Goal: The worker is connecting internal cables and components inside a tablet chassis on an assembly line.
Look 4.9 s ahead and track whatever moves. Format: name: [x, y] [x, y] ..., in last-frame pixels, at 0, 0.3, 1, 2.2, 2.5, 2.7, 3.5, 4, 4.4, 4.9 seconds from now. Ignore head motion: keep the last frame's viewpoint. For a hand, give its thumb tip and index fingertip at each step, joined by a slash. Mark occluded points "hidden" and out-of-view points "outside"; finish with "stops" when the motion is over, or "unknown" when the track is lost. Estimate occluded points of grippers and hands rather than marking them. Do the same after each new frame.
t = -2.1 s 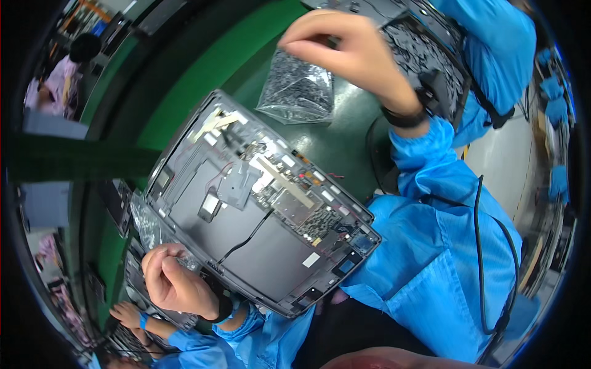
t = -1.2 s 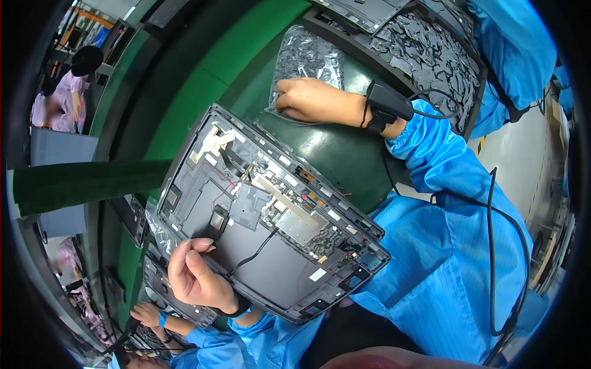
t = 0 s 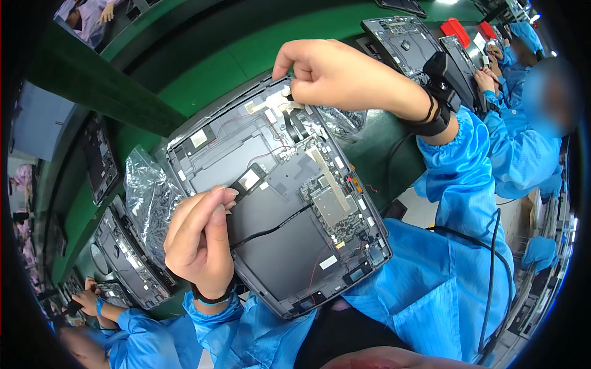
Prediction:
gray cover plate: [293, 177] [293, 177] [293, 177] [293, 177] [293, 177] [293, 177] [293, 177] [293, 177] [293, 177] [298, 166]
thin gray plastic strip: hidden [213, 195] [205, 168] [254, 80] [260, 80] hidden hidden hidden hidden hidden
left hand: [217, 205]/[217, 187] [207, 204]/[202, 177] [195, 182]/[176, 139] [232, 95]/[233, 83] [241, 97]/[244, 85] [245, 97]/[239, 97] [250, 95]/[250, 81] [252, 94]/[251, 87] [240, 94]/[238, 86] [276, 180]/[267, 162]
right hand: [295, 86]/[282, 76] [303, 75]/[282, 75] [282, 59]/[266, 50] [278, 72]/[276, 61] [287, 84]/[283, 77] [283, 86]/[286, 78] [280, 84]/[281, 76] [287, 86]/[288, 78] [324, 144]/[301, 122] [322, 162]/[313, 143]

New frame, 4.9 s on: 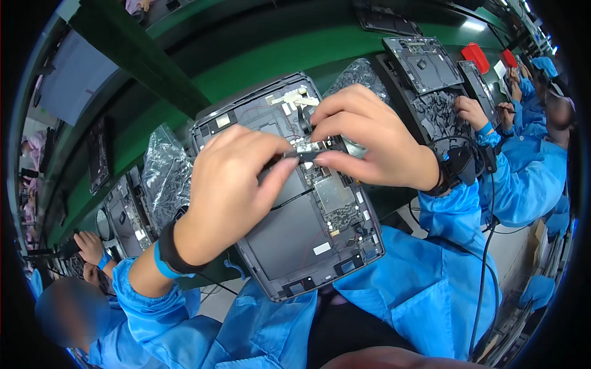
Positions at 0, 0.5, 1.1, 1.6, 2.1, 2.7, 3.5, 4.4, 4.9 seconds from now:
open gray tablet chassis: [291, 194] [291, 194] [291, 194] [291, 194] [291, 194] [291, 194] [285, 194] [228, 200] [253, 7]
gray cover plate: [307, 156] [299, 117] [290, 104] [297, 95] [296, 94] [300, 99] [300, 99] [300, 99] hidden
left hand: [286, 166]/[281, 149] [268, 109]/[276, 118] [235, 98]/[239, 93] [254, 124]/[265, 93] [257, 130]/[269, 97] [252, 118]/[266, 91] [230, 231]/[202, 196] [270, 266]/[223, 192] [211, 187]/[211, 174]
right hand: [328, 157]/[321, 138] [329, 143]/[317, 134] [325, 124]/[306, 106] [330, 125]/[318, 107] [326, 126]/[310, 104] [312, 95]/[298, 60] [358, 197]/[349, 139] [403, 144]/[379, 80] outside

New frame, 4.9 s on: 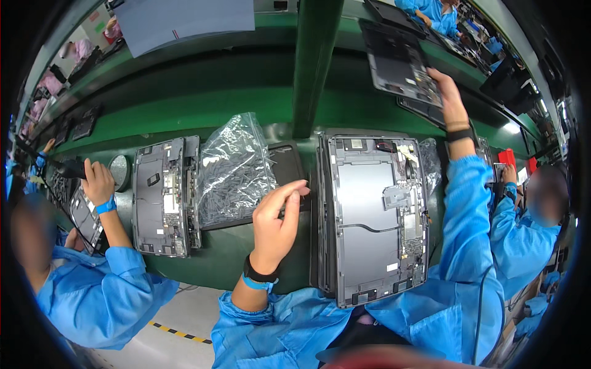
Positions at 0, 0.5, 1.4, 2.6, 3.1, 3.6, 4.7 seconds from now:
open gray tablet chassis: [399, 63] [348, 82] [275, 89] stops
open gray tablet chassis: [429, 113] [429, 113] [406, 93] [392, 221] [365, 218] [363, 226] [363, 226]
gray cover plate: hidden hidden hidden [435, 142] [435, 142] [411, 172] [395, 200]
left hand: [296, 195]/[301, 183] [295, 193]/[299, 184] [295, 197]/[299, 187] [347, 222]/[351, 181] [329, 223]/[309, 173] [254, 182]/[254, 177] [223, 214]/[228, 199]
right hand: [428, 69]/[419, 64] [359, 72]/[352, 74] [428, 93]/[432, 100] [462, 255]/[443, 193] [427, 238]/[426, 209] [422, 180]/[416, 149] [418, 191]/[417, 187]

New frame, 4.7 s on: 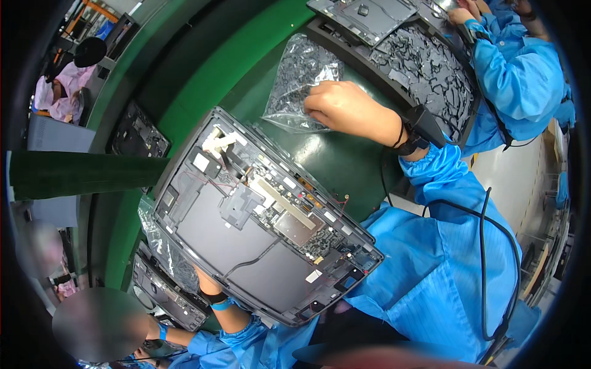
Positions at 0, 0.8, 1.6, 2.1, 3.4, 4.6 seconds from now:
left hand: [207, 262]/[202, 249] [213, 228]/[208, 225] [211, 239]/[208, 238] [186, 245]/[176, 234] [215, 236]/[205, 228] [155, 258]/[158, 240]
right hand: [315, 112]/[311, 109] [315, 122]/[315, 119] [233, 96]/[234, 94] [220, 109]/[227, 110] [238, 126]/[221, 116] [176, 252]/[175, 242]

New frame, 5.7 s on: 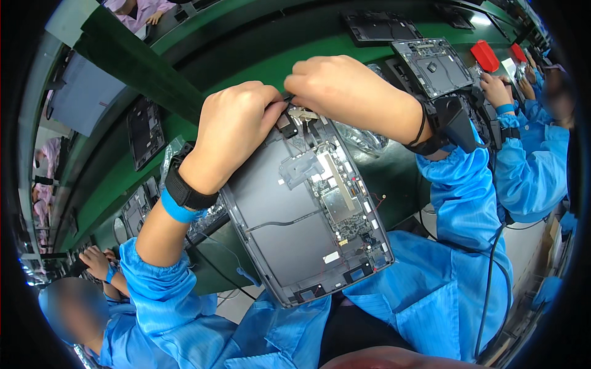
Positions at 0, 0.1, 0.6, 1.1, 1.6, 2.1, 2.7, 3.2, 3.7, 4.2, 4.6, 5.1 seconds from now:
gray cover plate: [301, 170] [301, 170] [301, 170] [301, 170] [301, 170] [308, 155] [305, 105] [302, 103] [300, 104] [298, 107] [304, 113] [304, 113]
small black speaker module: [286, 126] [286, 126] [286, 126] [284, 128] [273, 147] [272, 151] [271, 157] stops
left hand: [275, 108]/[273, 101] [275, 108]/[273, 102] [279, 109]/[272, 110] [277, 139]/[284, 115] [264, 139]/[253, 127] [289, 162]/[287, 153] [274, 91]/[278, 83] [282, 102]/[286, 93] [275, 106]/[281, 97] [274, 113]/[278, 100] [244, 246]/[240, 215] [263, 246]/[240, 205]
right hand: [303, 98]/[308, 90] [304, 102]/[308, 95] [307, 104]/[309, 97] [311, 85]/[311, 77] [325, 168]/[313, 149] [335, 162]/[328, 143] [327, 128]/[312, 111] [326, 136]/[312, 119] [327, 141]/[315, 121] [314, 144]/[309, 122] [372, 199]/[355, 160] [373, 208]/[363, 162]

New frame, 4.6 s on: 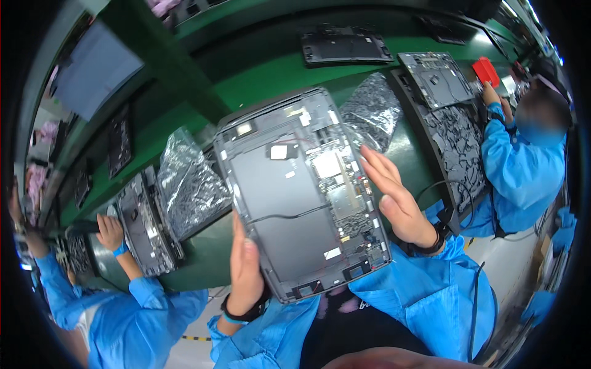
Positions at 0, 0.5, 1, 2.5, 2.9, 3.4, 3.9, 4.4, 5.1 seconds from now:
open gray tablet chassis: [303, 194] [305, 201] [302, 192] [218, 72] stops
open gray tablet chassis: [345, 46] [345, 46] [345, 46] [320, 54] [310, 42] [316, 58] [294, 193] [307, 199] [307, 199]
gray cover plate: hidden hidden hidden hidden hidden hidden [304, 93] [310, 109] [312, 105]
left hand: [244, 241]/[241, 211] [266, 241]/[243, 199] [257, 242]/[224, 176] unknown
right hand: [377, 201]/[361, 162] [377, 209]/[368, 165] [406, 190]/[390, 137] [349, 53]/[366, 51] [348, 29]/[346, 32] [417, 88]/[374, 74] [386, 237]/[368, 159] [343, 130]/[330, 109] [332, 123]/[325, 110]

